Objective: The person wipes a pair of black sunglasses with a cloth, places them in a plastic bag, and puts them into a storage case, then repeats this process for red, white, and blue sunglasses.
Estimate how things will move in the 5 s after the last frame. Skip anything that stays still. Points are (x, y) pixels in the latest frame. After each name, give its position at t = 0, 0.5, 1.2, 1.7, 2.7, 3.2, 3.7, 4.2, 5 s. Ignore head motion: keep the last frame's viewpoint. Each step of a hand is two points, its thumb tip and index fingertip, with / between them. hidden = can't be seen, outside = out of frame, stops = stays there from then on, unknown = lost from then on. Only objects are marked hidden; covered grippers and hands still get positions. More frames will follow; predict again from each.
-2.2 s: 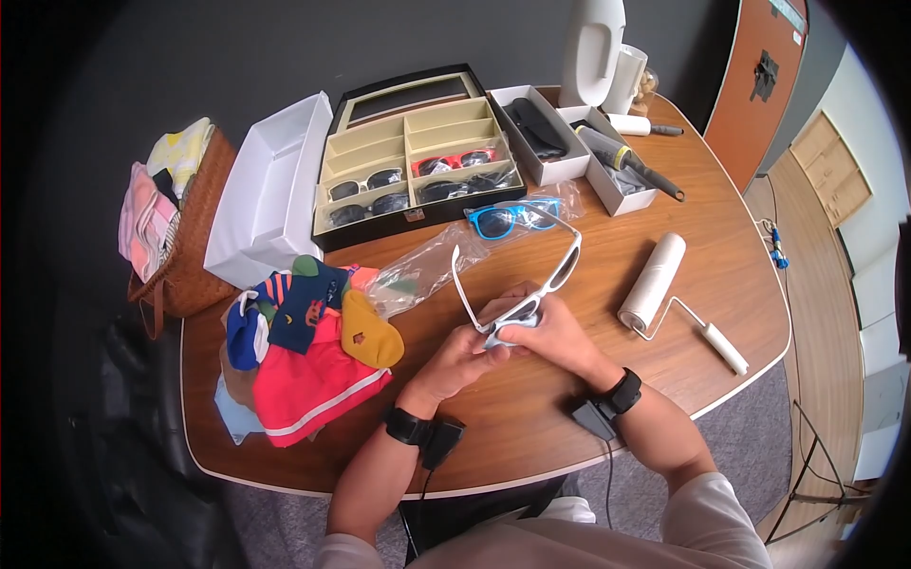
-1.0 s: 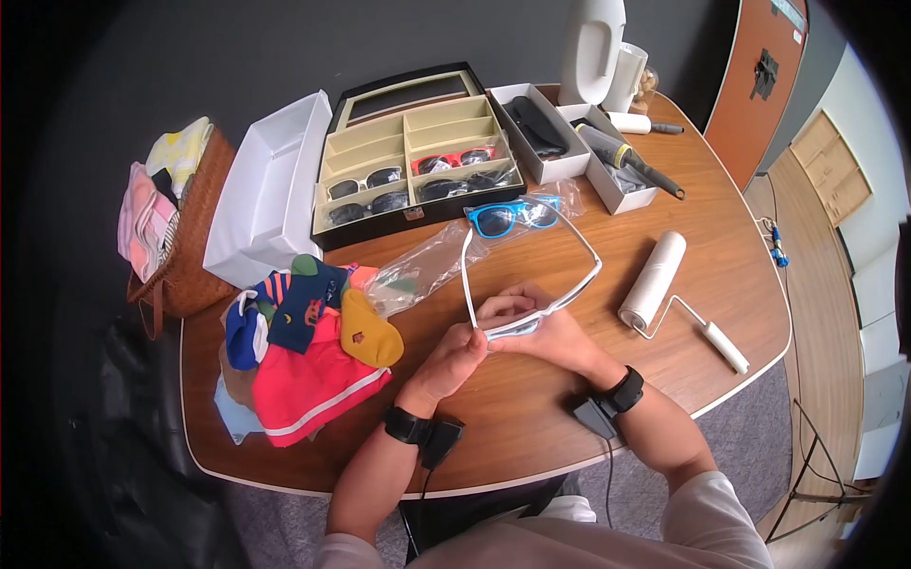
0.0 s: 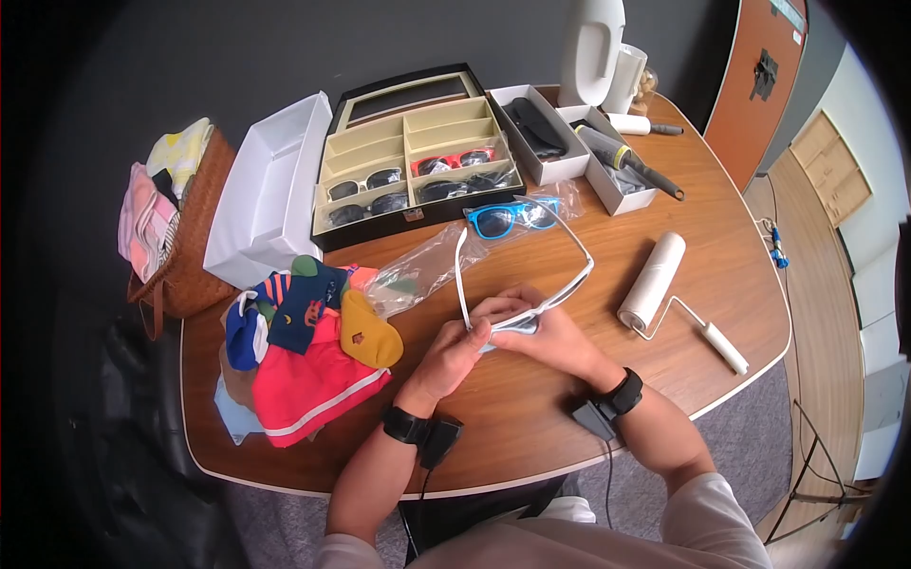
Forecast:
white sunglasses: (539, 309) (543, 317) (541, 312) (539, 308) (530, 296) (538, 307) (536, 302) (527, 292) (530, 294)
left hand: (484, 320)/(521, 314) (487, 323)/(525, 320) (490, 322)/(522, 314) (483, 315)/(520, 309) (467, 302)/(513, 303) (481, 316)/(516, 314) (476, 308)/(512, 313) (470, 303)/(513, 304) (477, 310)/(516, 306)
right hand: (491, 342)/(493, 304) (492, 338)/(498, 311) (495, 327)/(497, 309) (498, 323)/(497, 310) (494, 322)/(492, 318) (491, 330)/(494, 313) (491, 328)/(492, 312) (496, 319)/(496, 320) (498, 318)/(493, 315)

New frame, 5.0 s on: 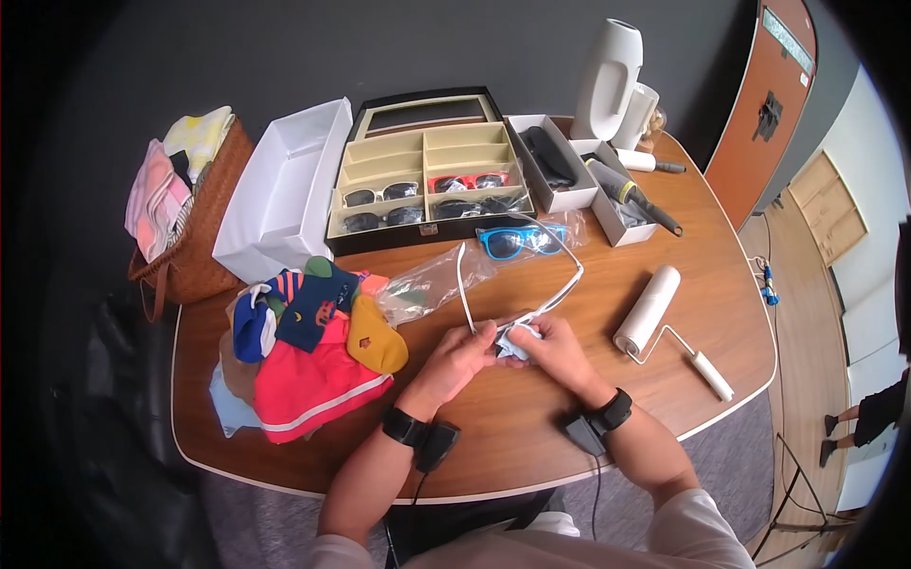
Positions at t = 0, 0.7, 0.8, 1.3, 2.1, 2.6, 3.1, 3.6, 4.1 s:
white sunglasses: (537, 313) (540, 321) (542, 322) (543, 323) (542, 323) (542, 322) (506, 291) (537, 316) (525, 303)
left hand: (488, 324)/(522, 324) (492, 329)/(521, 326) (494, 331)/(520, 328) (495, 331)/(521, 330) (493, 329)/(522, 328) (487, 324)/(517, 326) (463, 304)/(500, 296) (493, 329)/(521, 315) (483, 316)/(508, 308)
right hand: (506, 334)/(499, 330) (499, 340)/(499, 330) (496, 342)/(497, 331) (496, 344)/(495, 332) (498, 343)/(497, 326) (496, 350)/(496, 329) (515, 326)/(522, 321) (504, 335)/(517, 331) (506, 329)/(516, 328)

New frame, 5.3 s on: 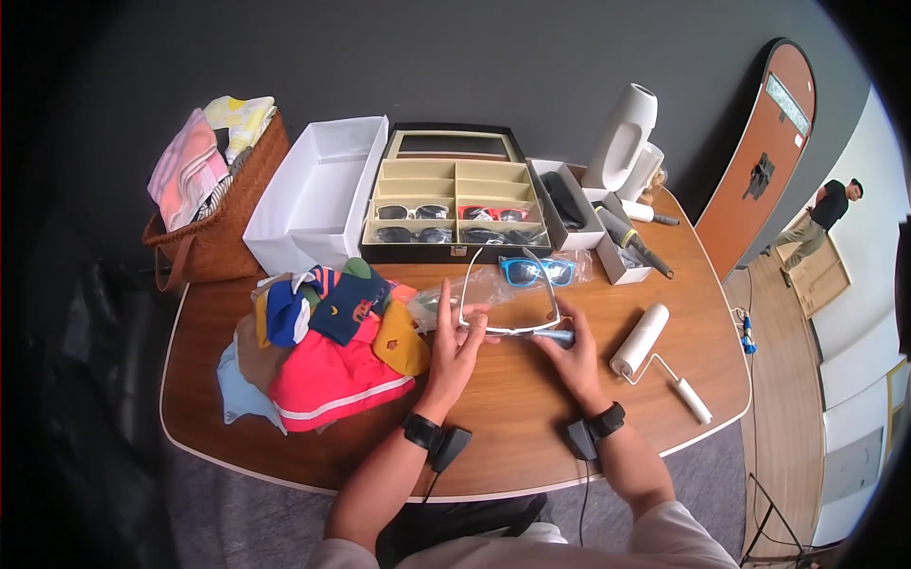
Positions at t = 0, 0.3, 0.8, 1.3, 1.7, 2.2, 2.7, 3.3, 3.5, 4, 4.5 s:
white sunglasses: (514, 331) (521, 332) (517, 334) (529, 312) (564, 291) (565, 304) (568, 310) (555, 323) (557, 324) (519, 338) (515, 361)
light blue cleaning cloth: (555, 336) (562, 337) (564, 336) (575, 328) (594, 316) (598, 317) (596, 321) (591, 319) (594, 318) (560, 336) (544, 359)
clear plastic bag: (455, 296) (455, 296) (455, 296) (455, 296) (475, 311) (456, 333) (455, 336) (459, 335) (461, 337) (464, 349) (475, 358)
left hand: (481, 319)/(463, 285) (504, 334)/(488, 292) (506, 335)/(500, 311) (488, 325)/(462, 302) (481, 343)/(463, 306) (496, 343)/(499, 324) (490, 338)/(489, 334) (499, 346)/(500, 335) (506, 358)/(508, 331) (516, 363)/(516, 322) (530, 373)/(534, 336)
right hand: (532, 338)/(555, 300) (536, 338)/(563, 296) (540, 339)/(559, 301) (557, 321)/(562, 312) (594, 300)/(589, 303) (600, 300)/(590, 303) (601, 301)/(592, 308) (587, 305)/(580, 313) (586, 305)/(583, 318) (558, 318)/(547, 333) (533, 340)/(527, 331)

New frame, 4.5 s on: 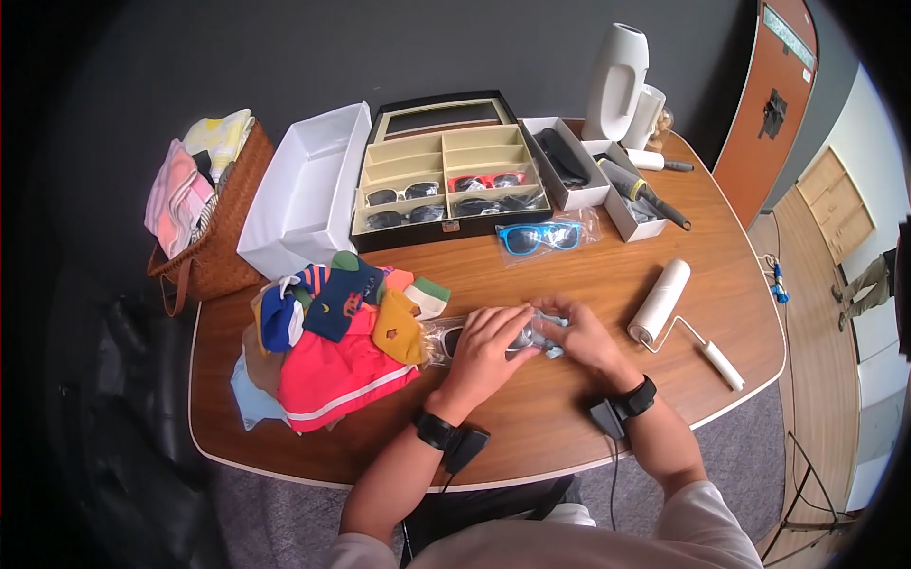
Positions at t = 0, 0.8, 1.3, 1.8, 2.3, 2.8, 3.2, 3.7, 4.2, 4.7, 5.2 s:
white sunglasses: (518, 339) (488, 342) (511, 292) (500, 315) (501, 313) (502, 316) (500, 315) (474, 230) (403, 164) (396, 169) (406, 174)
light blue cleaning cloth: (551, 333) (556, 343) (583, 311) (580, 327) (553, 329) (557, 316) (549, 329) (559, 311) stops
clear plastic bag: (477, 339) (489, 341) (513, 291) (513, 318) (503, 309) (503, 313) (501, 310) (475, 227) (403, 163) (398, 168) (407, 173)
left hand: (535, 351)/(533, 310) (548, 365)/(547, 306) (469, 297)/(461, 277) (469, 297)/(482, 300) (485, 306)/(495, 298) (488, 311)/(491, 304) (485, 304)/(491, 294) (445, 216)/(446, 211) (387, 151)/(383, 156) (384, 152)/(386, 158) (399, 165)/(383, 159)
right hand: (536, 315)/(531, 303) (538, 328)/(526, 326) (576, 291)/(562, 280) (566, 309)/(551, 301) (546, 296)/(537, 295) (548, 302)/(540, 296) (535, 306)/(528, 303) (549, 283)/(545, 279) (552, 285)/(548, 282) (549, 290)/(545, 287) (546, 291)/(542, 289)

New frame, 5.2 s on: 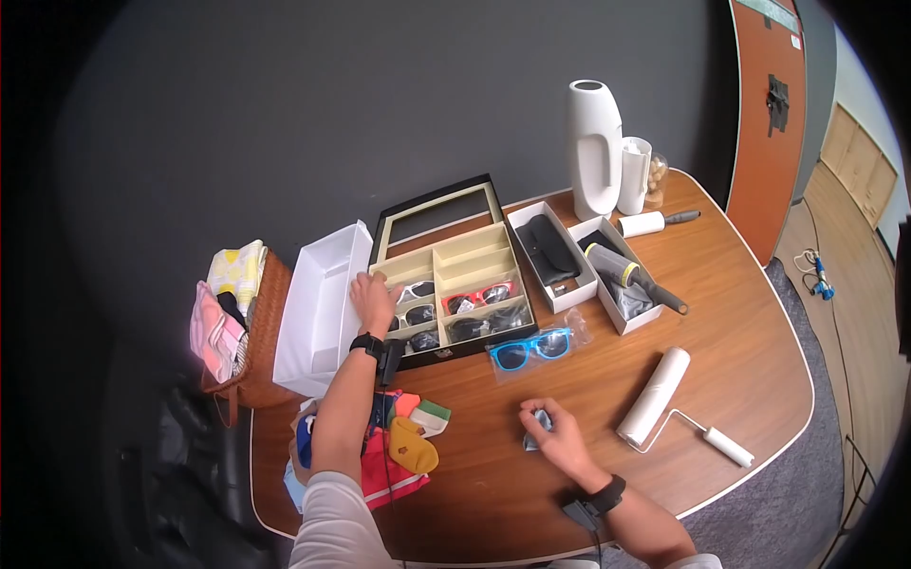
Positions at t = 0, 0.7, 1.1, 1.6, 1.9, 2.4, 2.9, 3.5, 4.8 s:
blue sunglasses: (531, 349) (531, 349) (543, 343) (500, 405) (501, 405) (503, 408) (499, 411) (552, 373) (535, 420)
light blue cleaning cloth: (535, 431) (535, 433) (538, 431) (557, 415) (557, 420) (556, 418) (545, 424) (576, 409) (555, 429)
clear plastic bag: (541, 346) (541, 346) (556, 338) (511, 402) (509, 405) (502, 408) (488, 410) (445, 397) (453, 398)
left hand: (397, 289)/(382, 285) (411, 288)/(403, 290) (533, 383)/(532, 340) (492, 419)/(477, 387) (481, 419)/(466, 391) (468, 427)/(464, 396) (448, 412)/(454, 393) (421, 416)/(403, 409) (484, 427)/(488, 407)
right hand: (524, 414)/(524, 409) (522, 417)/(523, 415) (529, 412)/(531, 409) (552, 394)/(551, 391) (545, 397)/(543, 396) (538, 402)/(544, 396) (535, 406)/(540, 403) (587, 377)/(588, 380) (556, 391)/(554, 391)

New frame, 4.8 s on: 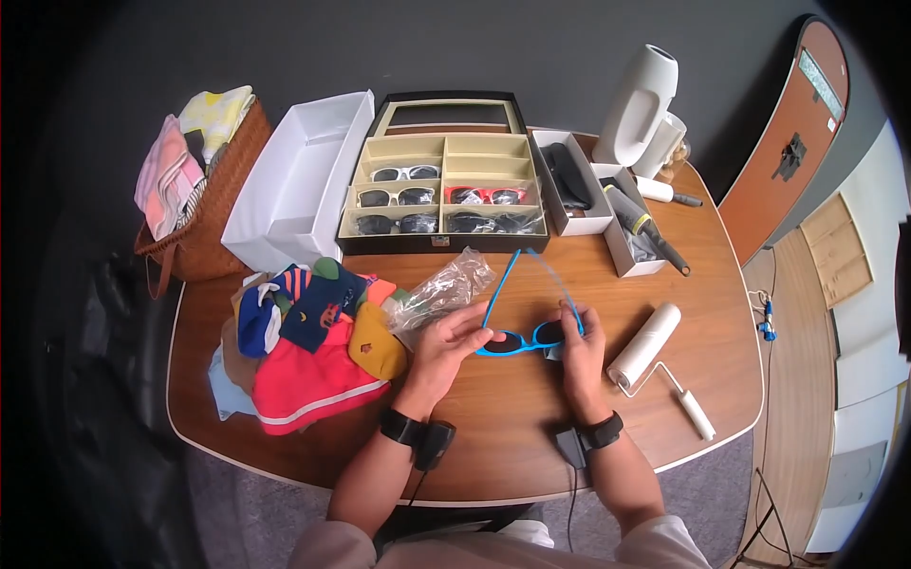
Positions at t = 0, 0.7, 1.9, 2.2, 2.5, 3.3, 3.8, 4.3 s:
blue sunglasses: (528, 340) (512, 363) (495, 341) (496, 342) (496, 341) (498, 341) (501, 348) (504, 353)
light blue cleaning cloth: (554, 351) (536, 366) (553, 332) (549, 330) (555, 328) (541, 335) (534, 332) (549, 334)
left hand: (484, 331)/(489, 310) (499, 347)/(518, 342) (504, 341)/(507, 330) unknown
right hand: (565, 309)/(559, 310) (550, 317)/(527, 324) (546, 316)/(538, 320) (545, 318)/(538, 334) (548, 316)/(542, 322) (536, 327)/(532, 320) (527, 330)/(535, 323) (533, 323)/(544, 321)

